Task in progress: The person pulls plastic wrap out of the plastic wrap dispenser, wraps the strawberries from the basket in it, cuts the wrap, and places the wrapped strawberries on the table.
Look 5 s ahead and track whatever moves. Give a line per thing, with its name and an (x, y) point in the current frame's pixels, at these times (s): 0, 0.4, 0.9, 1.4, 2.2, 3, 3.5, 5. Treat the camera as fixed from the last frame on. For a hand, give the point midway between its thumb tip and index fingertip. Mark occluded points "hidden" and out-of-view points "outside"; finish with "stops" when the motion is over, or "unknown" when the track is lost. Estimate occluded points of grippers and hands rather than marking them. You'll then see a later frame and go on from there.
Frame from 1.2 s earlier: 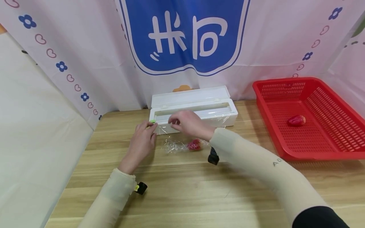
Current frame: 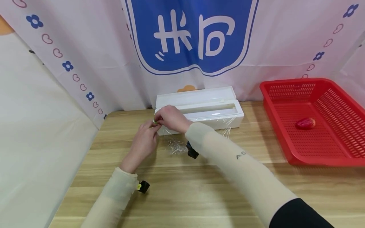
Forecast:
red strawberry: (200, 148) (200, 148) (200, 148) (200, 148) (200, 148) (200, 148) (200, 148) (212, 166)
clear plastic wrap sheet: (179, 145) (179, 145) (179, 145) (179, 145) (179, 145) (179, 145) (179, 145) (211, 152)
green sliding cutter: (155, 122) (167, 121) (183, 118) (210, 116) (236, 113) (239, 113) stops
left hand: (154, 128) (153, 128) (153, 128) (153, 127) (153, 128) (153, 128) (153, 127) (199, 163)
right hand: (151, 122) (157, 121) (178, 119) (204, 116) (227, 111) (230, 114) (198, 143) (203, 163)

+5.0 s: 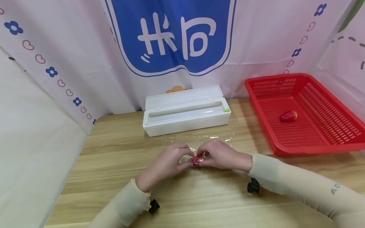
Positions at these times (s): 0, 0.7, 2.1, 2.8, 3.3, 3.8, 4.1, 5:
red strawberry: (197, 161) (197, 162) (200, 159) (199, 155) (198, 152) (200, 151) (198, 150) (194, 140)
clear plastic wrap sheet: (197, 149) (196, 149) (199, 153) (199, 152) (198, 151) (199, 151) (198, 150) (198, 141)
left hand: (189, 160) (194, 164) (195, 159) (194, 155) (193, 153) (191, 150) (187, 146) (185, 140)
right hand: (192, 160) (195, 162) (197, 160) (196, 155) (196, 151) (195, 152) (195, 151) (191, 141)

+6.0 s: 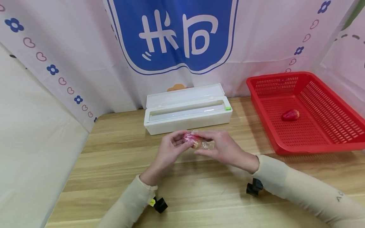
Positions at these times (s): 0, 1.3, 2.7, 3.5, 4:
red strawberry: (192, 139) (191, 142) (189, 140) (187, 140) (185, 138)
clear plastic wrap sheet: (201, 143) (207, 151) (203, 159) (196, 159) (198, 158)
left hand: (188, 137) (187, 139) (187, 137) (183, 136) (180, 131)
right hand: (190, 140) (191, 138) (191, 144) (195, 139) (193, 150)

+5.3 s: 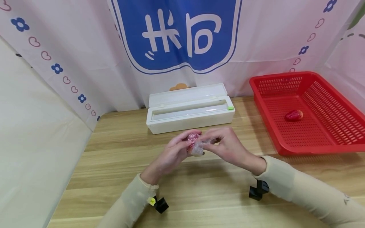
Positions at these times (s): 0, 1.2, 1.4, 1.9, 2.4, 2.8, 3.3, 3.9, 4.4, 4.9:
red strawberry: (193, 141) (199, 142) (200, 143) (201, 141) (201, 142) (200, 143) (200, 140) (201, 140) (197, 139) (194, 138)
clear plastic wrap sheet: (197, 148) (202, 143) (202, 144) (203, 142) (202, 143) (201, 143) (201, 140) (202, 138) (198, 139) (194, 138)
right hand: (193, 143) (196, 134) (196, 134) (198, 133) (196, 134) (194, 135) (198, 132) (200, 127) (195, 134) (195, 135)

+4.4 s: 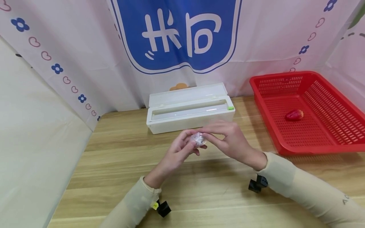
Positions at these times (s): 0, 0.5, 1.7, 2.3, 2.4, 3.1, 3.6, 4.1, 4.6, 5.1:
red strawberry: (197, 139) (193, 138) (196, 140) (199, 137) (199, 137) (200, 141) (198, 137) (197, 139) (198, 142) (198, 147)
clear plastic wrap sheet: (198, 139) (193, 138) (197, 137) (200, 136) (200, 136) (200, 143) (198, 138) (197, 139) (198, 144) (198, 148)
left hand: (193, 136) (194, 137) (195, 136) (195, 138) (194, 137) (194, 137) (192, 137) (191, 139) (192, 142) (192, 146)
right hand: (195, 134) (195, 135) (195, 133) (197, 132) (197, 132) (198, 134) (197, 133) (194, 138) (197, 139) (196, 143)

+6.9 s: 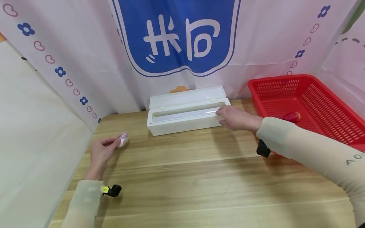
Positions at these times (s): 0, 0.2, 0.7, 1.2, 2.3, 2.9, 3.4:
left hand: (114, 139) (114, 141) (114, 142) (112, 141) (148, 111) (161, 114) (163, 115)
right hand: (213, 119) (213, 119) (212, 119) (213, 120) (214, 116) (213, 107) (212, 109)

